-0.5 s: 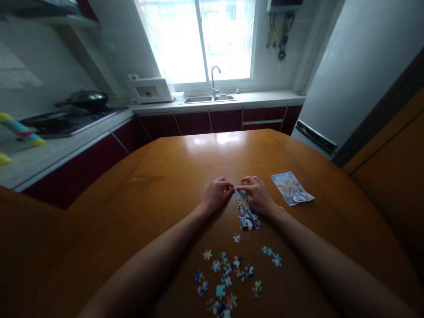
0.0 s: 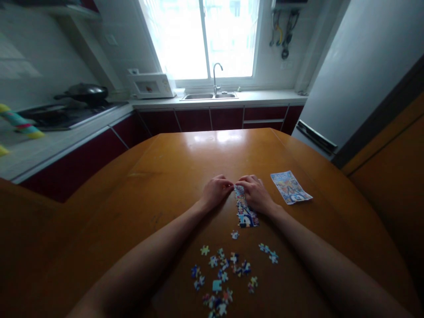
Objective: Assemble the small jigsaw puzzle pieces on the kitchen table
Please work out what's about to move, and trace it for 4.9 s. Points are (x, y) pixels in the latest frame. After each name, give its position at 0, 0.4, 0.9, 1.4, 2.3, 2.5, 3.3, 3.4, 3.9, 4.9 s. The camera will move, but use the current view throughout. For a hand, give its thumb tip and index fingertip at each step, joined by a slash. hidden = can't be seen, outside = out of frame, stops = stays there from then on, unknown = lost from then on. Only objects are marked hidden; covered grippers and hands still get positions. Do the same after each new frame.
right hand: (244, 188)/(235, 185) (242, 188)/(236, 187) (247, 185)/(239, 181) (252, 184)/(244, 187) (251, 186)/(244, 188) (251, 185)/(244, 188) (251, 185)/(244, 188) (251, 185)/(244, 188) (251, 185)/(244, 188) (255, 180)/(249, 180)

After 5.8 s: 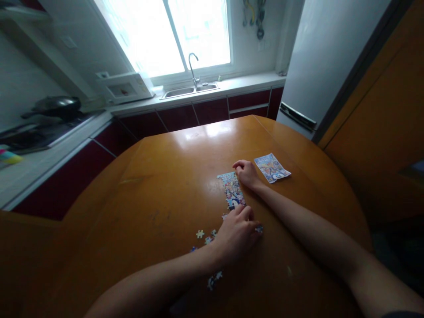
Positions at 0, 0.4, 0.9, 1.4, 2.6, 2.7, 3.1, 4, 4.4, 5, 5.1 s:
light blue jigsaw piece: (260, 230) (260, 229) (260, 230) hidden (223, 176) (223, 176) (224, 175) (214, 172) (216, 175) (219, 176) (219, 176)
left hand: (261, 235)/(261, 230) (260, 234)/(262, 227) (261, 235)/(260, 230) (232, 187)/(234, 187) (221, 178)/(221, 176) (221, 178)/(220, 174) (225, 183)/(223, 176) (215, 175)/(215, 174) (217, 176)/(217, 173) (221, 180)/(218, 171) (222, 180)/(219, 171)
right hand: (238, 167)/(233, 168) (238, 167)/(232, 168) (238, 167)/(233, 168) (238, 168)/(233, 169) (227, 174)/(225, 175) (227, 173)/(226, 173) (224, 175)/(224, 174) (235, 165)/(230, 166) (233, 168)/(228, 168) (223, 178)/(223, 179) (223, 178)/(222, 180)

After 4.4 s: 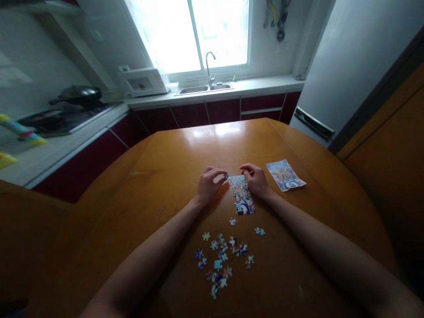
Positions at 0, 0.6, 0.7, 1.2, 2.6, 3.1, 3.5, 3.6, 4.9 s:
light blue jigsaw piece: (226, 176) (229, 178) (230, 178) (234, 177) (257, 233) (237, 182) (231, 180) stops
left hand: (227, 178)/(227, 174) (231, 182)/(229, 172) (232, 182)/(230, 173) (234, 184)/(233, 174) (226, 176)/(229, 175) (236, 189)/(240, 180) (234, 185)/(232, 179) (235, 185)/(232, 179) (230, 183)/(230, 181)
right hand: (245, 171)/(239, 170) (234, 180)/(233, 182) (233, 180)/(233, 182) (237, 177)/(238, 180) (264, 239)/(267, 246) (237, 183)/(239, 187) (232, 181)/(232, 182) (232, 181)/(233, 181) (241, 181)/(234, 182)

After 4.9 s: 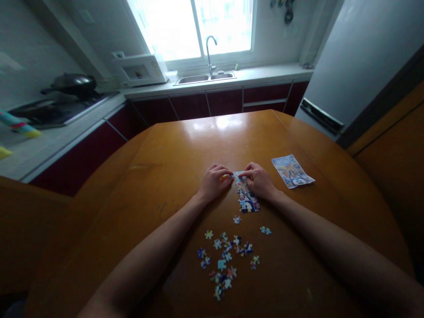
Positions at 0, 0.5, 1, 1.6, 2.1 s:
light blue jigsaw piece: (235, 175) (235, 175) (235, 175) (227, 168) (233, 174)
left hand: (233, 179)/(233, 177) (233, 178)/(234, 178) (233, 178)/(234, 177) (225, 172)/(225, 162) (230, 177)/(233, 166)

